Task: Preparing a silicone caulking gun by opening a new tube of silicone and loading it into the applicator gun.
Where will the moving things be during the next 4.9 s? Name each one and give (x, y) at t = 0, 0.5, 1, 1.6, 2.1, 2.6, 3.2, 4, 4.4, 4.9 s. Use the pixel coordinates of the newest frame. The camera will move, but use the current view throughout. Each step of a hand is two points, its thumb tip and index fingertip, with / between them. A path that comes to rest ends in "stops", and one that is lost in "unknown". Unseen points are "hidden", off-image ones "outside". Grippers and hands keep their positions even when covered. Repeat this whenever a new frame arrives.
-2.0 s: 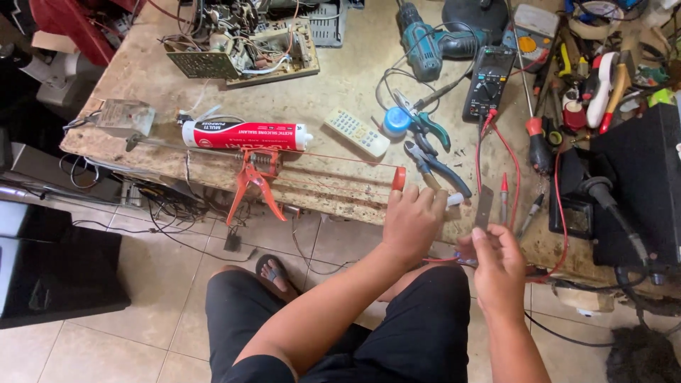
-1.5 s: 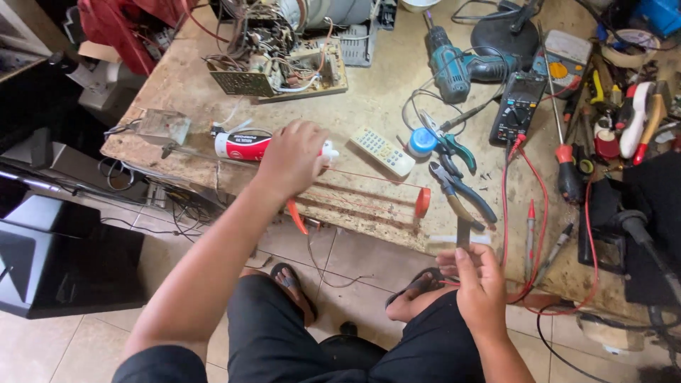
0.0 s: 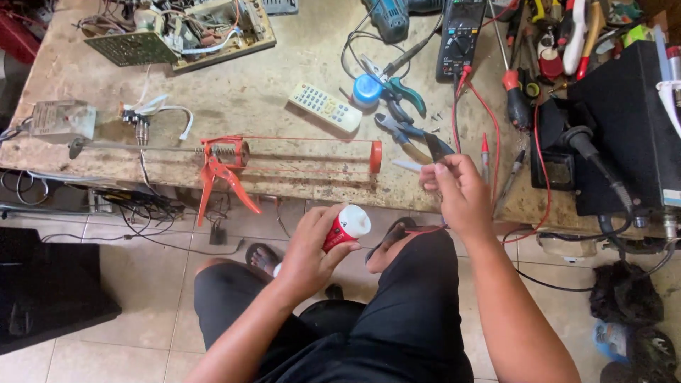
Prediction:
red and white silicone tube: (338, 233) (358, 238) (368, 265) (367, 262) (367, 257) (365, 258) (368, 252) (366, 252) stops
metal cutter blade: (437, 150) (437, 180) (402, 204) (411, 200) (400, 209) (395, 207) (397, 207) (392, 211) stops
left hand: (359, 245)/(344, 206) (377, 243)/(361, 215) (387, 222)/(379, 213) (389, 232)/(381, 211) (390, 226)/(386, 220) (385, 222)/(381, 218) (398, 228)/(381, 215) (401, 225)/(388, 217) stops
right hand: (442, 165)/(437, 167) (451, 197)/(450, 190) (418, 220)/(412, 203) (424, 219)/(420, 201) (418, 221)/(408, 207) (418, 222)/(400, 205) (421, 222)/(402, 205) (421, 225)/(398, 209) stops

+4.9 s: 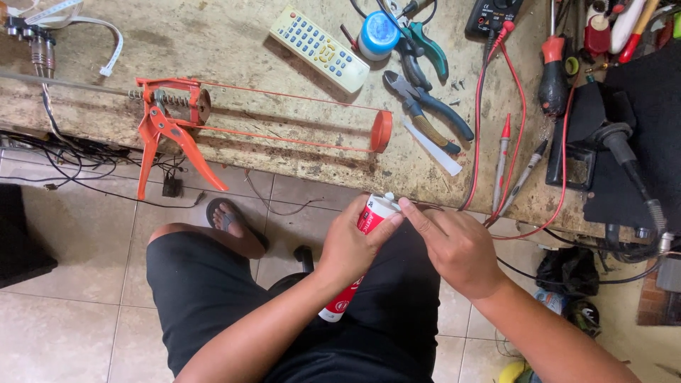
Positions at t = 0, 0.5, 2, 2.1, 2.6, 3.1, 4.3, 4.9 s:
metal cutter blade: (392, 204) (391, 203) (388, 199) (387, 200) (384, 200) (388, 201) (388, 203) (375, 195)
right hand: (423, 221)/(401, 200) (425, 222)/(399, 201) (421, 213)/(399, 197) (421, 212)/(399, 196) (416, 212)/(388, 191) (414, 218)/(390, 196) (406, 210)/(397, 198) (396, 208)/(384, 195)

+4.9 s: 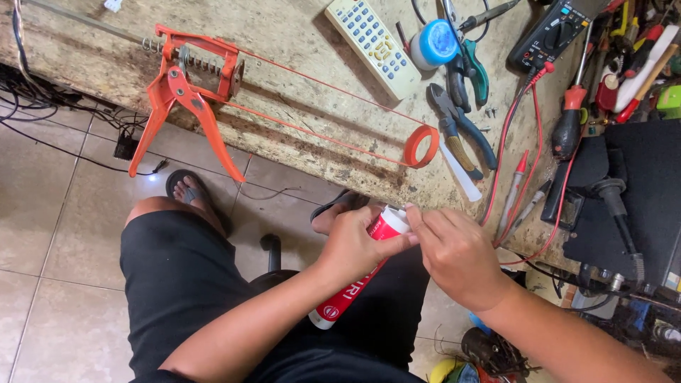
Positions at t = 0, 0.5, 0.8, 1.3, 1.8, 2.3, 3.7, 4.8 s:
red and white silicone tube: (358, 267) (361, 264) (360, 268) (363, 269) (363, 259) (367, 247) (389, 232) (435, 345)
metal cutter blade: (401, 210) (404, 212) (405, 212) (407, 209) (410, 212) (425, 216) (412, 215) (421, 207)
left hand: (416, 243)/(394, 227) (416, 241)/(395, 224) (416, 238)/(397, 223) (410, 235)/(404, 231) (402, 239)/(392, 222) (404, 245)/(388, 220) (417, 235)/(390, 206) outside/(463, 309)
right hand: (422, 227)/(410, 211) (422, 229)/(408, 213) (427, 227)/(416, 215) (430, 225)/(420, 211) (429, 222)/(423, 215) (437, 225)/(433, 211) (446, 235)/(422, 211) (443, 228)/(433, 201)

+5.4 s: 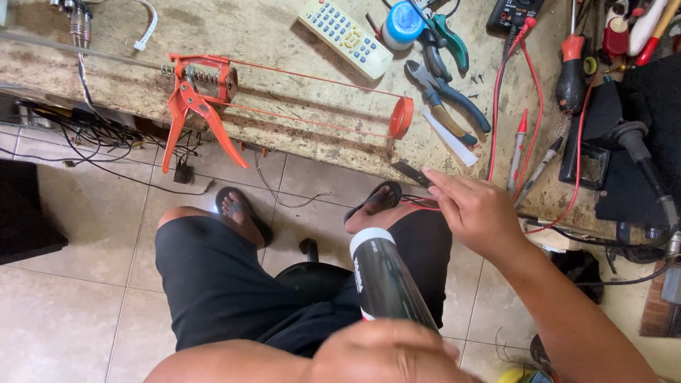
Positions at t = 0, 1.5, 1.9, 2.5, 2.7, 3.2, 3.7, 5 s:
red and white silicone tube: (392, 293) (358, 199) (355, 199) (351, 197) (351, 198) (350, 196) (350, 200) (340, 227)
metal cutter blade: (412, 173) (404, 180) (415, 199) (421, 203) (421, 203) (422, 203) (456, 190) (482, 144)
left hand: outside/(456, 355) (377, 219)/(363, 184) (374, 221)/(361, 186) (371, 217)/(356, 183) (371, 217)/(357, 184) (369, 215)/(355, 182) (373, 216)/(359, 186) (385, 204)/(358, 181)
right hand: (432, 190)/(422, 172) (410, 202)/(407, 178) (416, 219)/(432, 189) (423, 221)/(441, 192) (423, 222)/(440, 192) (425, 221)/(441, 192) (452, 216)/(464, 195) (496, 161)/(501, 155)

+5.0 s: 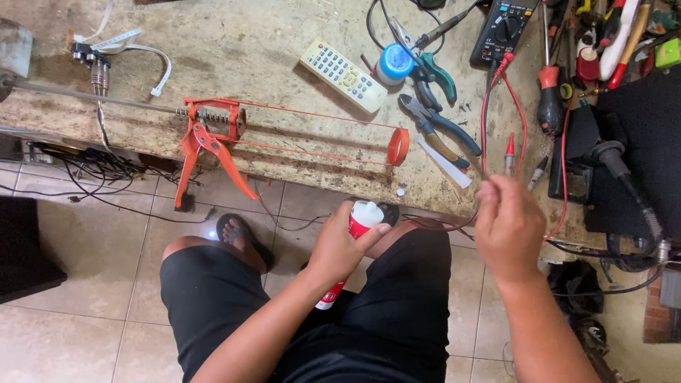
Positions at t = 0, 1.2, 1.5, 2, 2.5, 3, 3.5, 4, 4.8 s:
metal cutter blade: (477, 168) (492, 159) (506, 141) (385, 206) (379, 207) (377, 207) (373, 207) (372, 208) (361, 203)
left hand: (389, 228)/(361, 206) (388, 223)/(363, 214) (393, 225)/(366, 218) (392, 221)/(366, 214) (390, 217)/(366, 218) (390, 218)/(365, 220) (386, 216)/(365, 217) (386, 220)/(365, 217) (377, 210)/(362, 223)
right hand: (491, 183)/(494, 178) (498, 178)/(503, 173) (515, 163)/(521, 159) (412, 224)/(400, 207) (412, 221)/(391, 204) (410, 225)/(388, 205) (403, 224)/(396, 211) (403, 224)/(393, 208) (394, 222)/(379, 201)

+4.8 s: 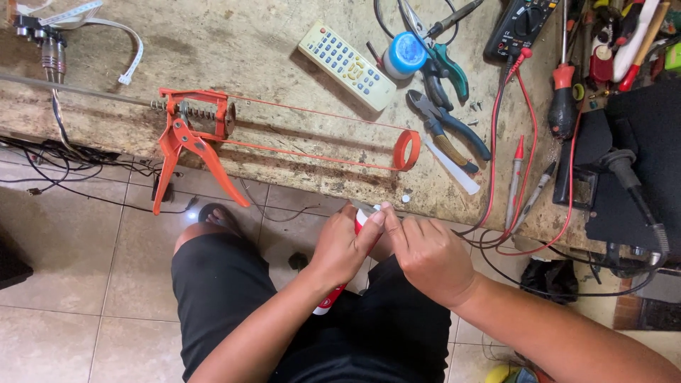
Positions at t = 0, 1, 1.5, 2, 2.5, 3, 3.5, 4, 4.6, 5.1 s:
red and white silicone tube: (344, 261) (343, 258) (341, 262) (341, 264) (337, 256) (340, 252) (340, 251) (347, 245) (376, 240) (381, 249)
metal cutter blade: (367, 209) (363, 203) (365, 203) (379, 213) (375, 211) (383, 211) (379, 213) (382, 213) (385, 208) (403, 222)
left hand: (384, 216)/(364, 226) (392, 235)/(363, 213) (391, 232)/(368, 218) (392, 248)/(366, 216) (386, 239)/(378, 219) (381, 234)/(374, 233) (386, 238)/(381, 228) (392, 248)/(382, 234) (407, 243)/(373, 203) (396, 244)/(375, 220)
right hand: (403, 231)/(387, 206) (402, 227)/(395, 216) (403, 225)/(384, 199) (414, 235)/(390, 209) (411, 227)/(383, 203) (410, 226)/(392, 201) (415, 228)/(390, 203) (415, 235)/(392, 207) (404, 234)/(398, 204) (421, 234)/(402, 207)

